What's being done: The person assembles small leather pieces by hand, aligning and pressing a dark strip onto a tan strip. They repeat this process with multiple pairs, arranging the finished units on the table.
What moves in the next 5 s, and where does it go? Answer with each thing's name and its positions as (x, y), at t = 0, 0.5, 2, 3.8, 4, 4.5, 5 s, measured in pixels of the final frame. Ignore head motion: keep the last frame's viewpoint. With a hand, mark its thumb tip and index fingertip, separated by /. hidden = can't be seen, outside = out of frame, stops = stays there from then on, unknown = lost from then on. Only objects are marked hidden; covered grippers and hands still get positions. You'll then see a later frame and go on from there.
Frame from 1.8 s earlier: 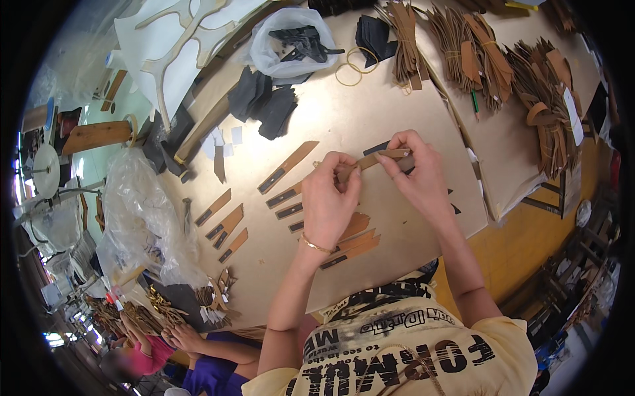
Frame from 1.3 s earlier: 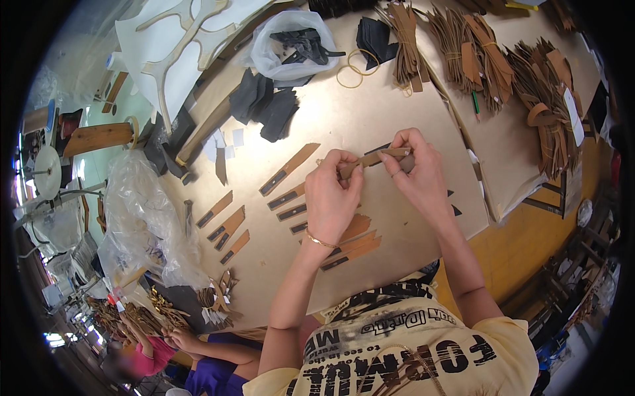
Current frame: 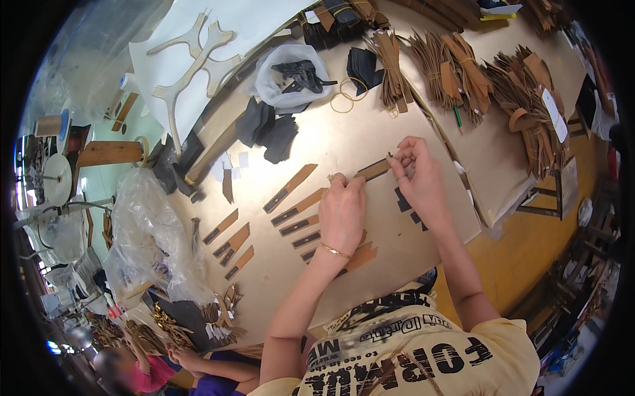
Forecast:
tan leather strip with dark end: (365, 174) (368, 169) (383, 158) (372, 162) (370, 162) (361, 172) (375, 168)
left hand: (358, 190)/(361, 180) (364, 185)/(360, 163) (163, 229)/(157, 228) (355, 164)/(352, 172) (355, 163)/(352, 170) (347, 159)/(339, 160) (373, 171)/(361, 151)
right hand: (394, 161)/(401, 148) (375, 189)/(372, 173) (384, 154)/(394, 162) (370, 162)/(377, 166) (367, 165)/(375, 166) (359, 194)/(361, 169) (385, 163)/(383, 154)

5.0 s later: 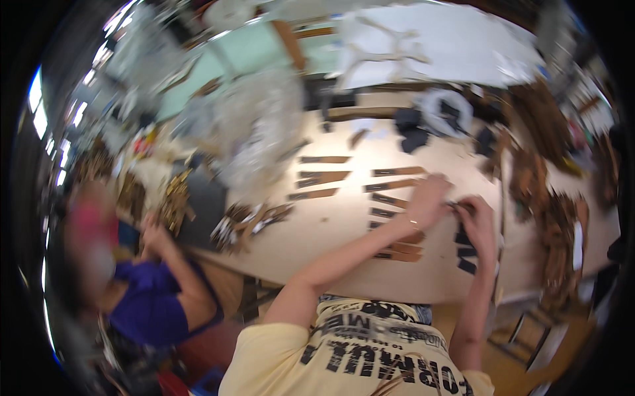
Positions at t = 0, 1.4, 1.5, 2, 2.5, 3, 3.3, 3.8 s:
tan leather strip with dark end: (399, 257) (396, 255) (395, 252) (412, 264) (439, 264) (457, 226) stops
left hand: (448, 206)/(451, 187) (388, 268)/(393, 257) (386, 265)/(392, 256) (398, 275)/(408, 266) (431, 274)/(442, 261) (444, 228)/(443, 224) stops
right hand: (459, 207)/(462, 200) (404, 267)/(402, 258) (404, 265)/(403, 258) (469, 267)/(474, 260) (451, 270)/(459, 259) (467, 233)/(472, 225) stops

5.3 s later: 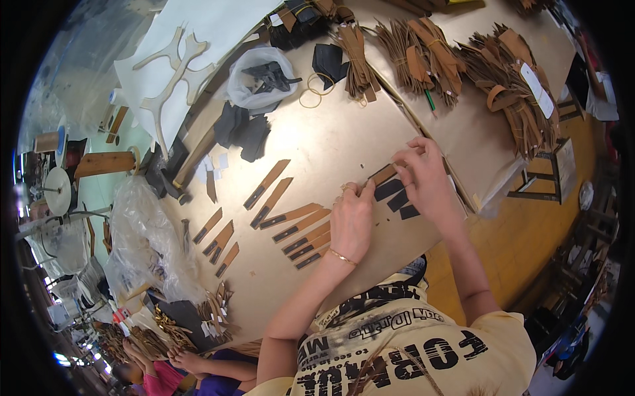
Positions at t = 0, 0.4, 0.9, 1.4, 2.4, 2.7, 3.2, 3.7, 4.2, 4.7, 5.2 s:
tan leather strip with dark end: (377, 178) (368, 177) (379, 171) (384, 167) (378, 168) (377, 168) (375, 167) (376, 166) (379, 165) hidden hidden
left hand: (364, 196)/(369, 179) (363, 184)/(356, 162) (366, 178)/(361, 174) (231, 156)/(227, 157) (361, 169)/(359, 170) (358, 173)/(356, 170) (353, 177)/(354, 170) (354, 167)/(369, 133) (364, 164)/(379, 131) (402, 139)/(398, 119) (384, 154)/(380, 148)
right hand: (406, 165)/(405, 151) (373, 185)/(374, 175) (385, 173)/(385, 174) (387, 171)/(388, 172) (382, 173)/(381, 172) (382, 172)/(382, 173) (380, 172)/(380, 171) (379, 171)/(381, 171) (379, 170)/(377, 168) (385, 179)/(376, 165) (398, 146)/(403, 130)

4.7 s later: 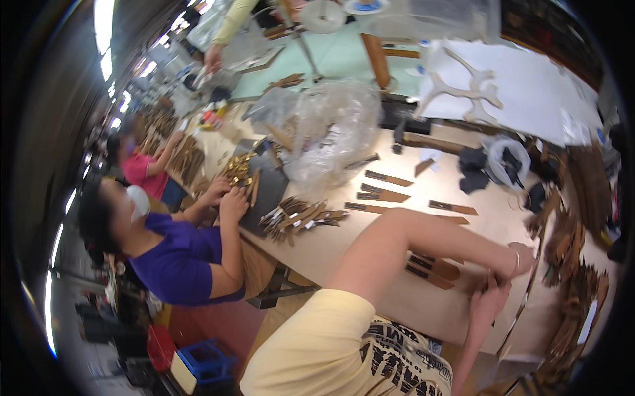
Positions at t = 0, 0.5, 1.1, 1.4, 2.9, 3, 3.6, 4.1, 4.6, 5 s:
left hand: (509, 278)/(518, 266) (495, 274)/(497, 268) (467, 276)/(467, 273) (424, 288)/(431, 284) (221, 352)/(231, 360) (231, 348)/(243, 354) (228, 326)/(237, 339) (358, 182)/(359, 175) (371, 222)/(372, 213) (357, 203)/(362, 197)
right hand: (488, 284)/(493, 272) (507, 278)/(518, 273) (476, 281)/(482, 277) (438, 293)/(446, 286) (591, 258)/(596, 248) (589, 254)/(594, 245) (608, 264)/(612, 255) (542, 301)/(544, 295) (465, 287)/(468, 282) (415, 305)/(419, 295)

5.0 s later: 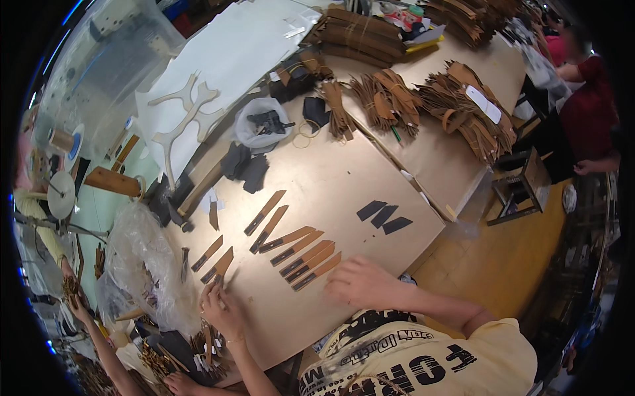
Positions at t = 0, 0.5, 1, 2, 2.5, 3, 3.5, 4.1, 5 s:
tan leather strip with dark end: (216, 284) (325, 261) (353, 254) (351, 206) stops
black angled patch: (371, 210) (357, 204) (355, 202) stops
left hand: (218, 292)/(215, 285) (313, 261)/(324, 251) (359, 260)/(362, 249) (340, 221)/(336, 221) (338, 222)/(335, 222) (337, 223)/(336, 222) (341, 234)/(344, 217) (344, 237)/(342, 216) (345, 215)/(341, 208)
right hand: (340, 296)/(331, 288) (361, 231)/(362, 205) (368, 253)/(359, 233) (365, 205)/(363, 190) (362, 207)/(362, 188) (361, 207)/(363, 187) (361, 206)/(364, 184) (371, 195)/(369, 176) (356, 207)/(353, 200)

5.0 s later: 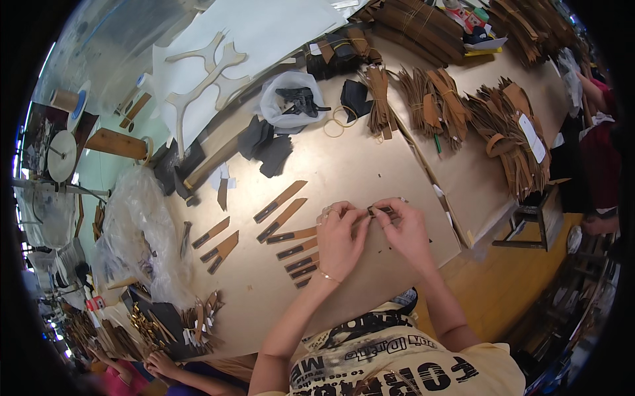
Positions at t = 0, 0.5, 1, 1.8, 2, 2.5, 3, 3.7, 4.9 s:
tan leather strip with dark end: (374, 211) (382, 207) (388, 203) (382, 203) (381, 204) (382, 205) (374, 206) (362, 214) (197, 319)
small white tape square: hidden hidden hidden (226, 167) (271, 186) (367, 208) (369, 208) (369, 212) hidden
left hand: (366, 219)/(363, 211) (367, 217)/(365, 212) (289, 201)/(285, 189) (226, 192)/(230, 183) (275, 187)/(270, 188) (361, 213)/(354, 198) (359, 208)/(354, 191) (348, 233)/(349, 221) (200, 321)/(188, 321)
right hand: (378, 212)/(377, 202) (386, 207)/(381, 198) (390, 203)/(384, 195) (384, 203)/(380, 192) (383, 204)/(379, 193) (383, 205)/(379, 193) (379, 213)/(378, 196) (387, 214)/(385, 196) (320, 220)/(323, 208)

